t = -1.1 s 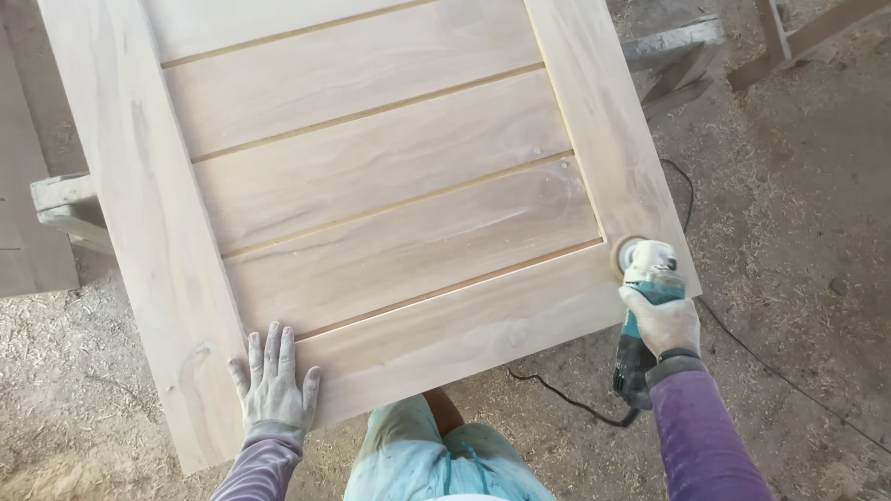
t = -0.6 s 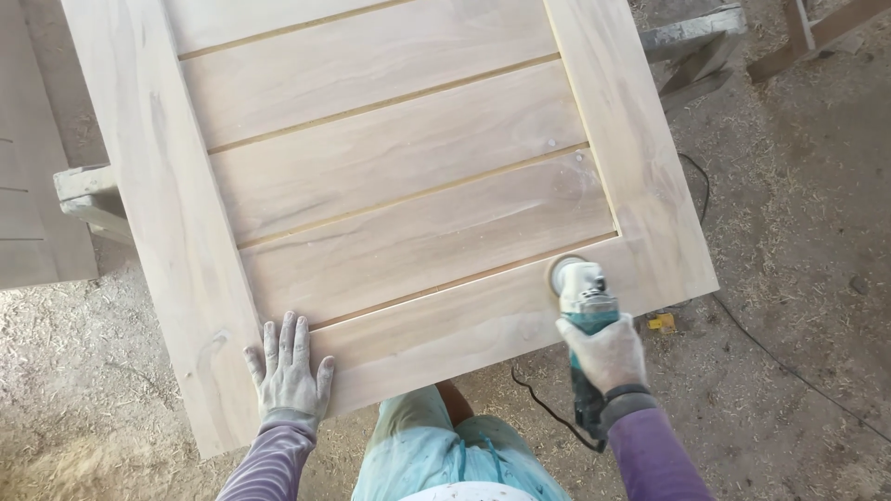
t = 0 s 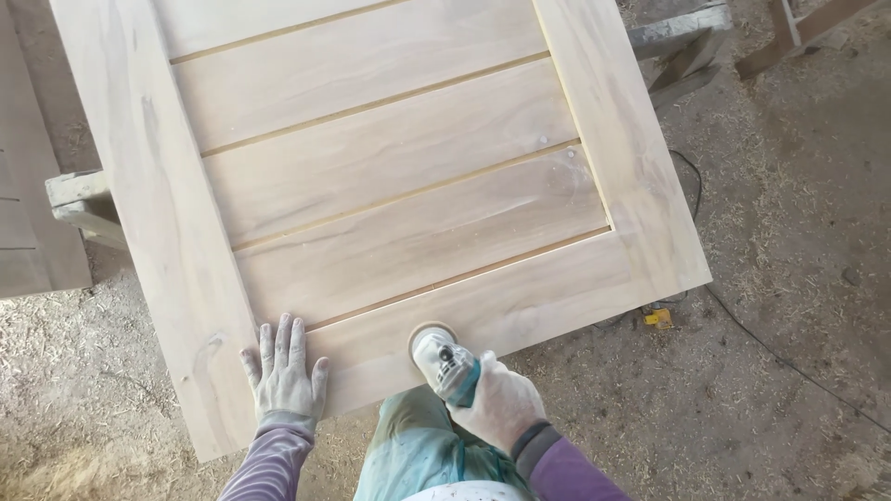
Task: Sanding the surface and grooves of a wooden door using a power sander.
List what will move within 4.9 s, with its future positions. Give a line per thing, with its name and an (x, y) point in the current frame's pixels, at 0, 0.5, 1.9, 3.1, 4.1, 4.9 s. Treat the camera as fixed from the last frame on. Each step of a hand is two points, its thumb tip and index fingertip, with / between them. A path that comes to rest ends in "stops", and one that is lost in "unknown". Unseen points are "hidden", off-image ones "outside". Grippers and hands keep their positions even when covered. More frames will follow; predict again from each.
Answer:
teal and silver power sander: (457, 376) (572, 348) (607, 335) (377, 423) (529, 364) (537, 347)
left hand: (323, 359)/(293, 320) (324, 355)/(295, 318) (323, 350)/(294, 313) (222, 401)/(219, 348) (347, 356)/(325, 311) (346, 355)/(328, 310)
right hand: (454, 394)/(486, 369) (557, 375)/(592, 355) (581, 348)/(620, 348) (363, 451)/(407, 429) (507, 387)/(553, 369) (511, 364)/(550, 363)

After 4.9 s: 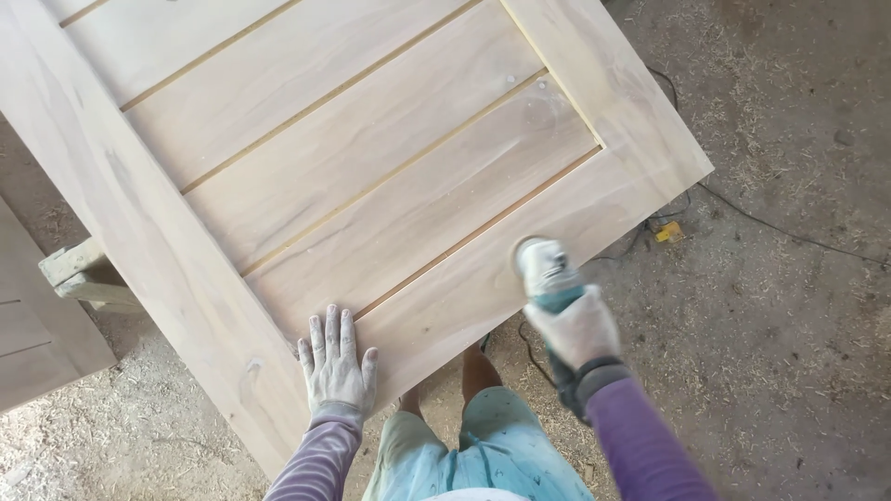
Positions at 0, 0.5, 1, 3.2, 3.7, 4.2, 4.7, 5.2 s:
teal and silver power sander: (554, 288) (467, 352) (609, 276) (424, 337) (622, 220) (637, 264) (500, 326) (677, 226)
right hand: (533, 310)/(572, 300) (469, 378)/(497, 348) (595, 304)/(637, 281) (420, 358)/(459, 329) (600, 236)/(634, 232) (614, 283)/(647, 276) (509, 354)/(539, 319) (669, 253)/(700, 234)

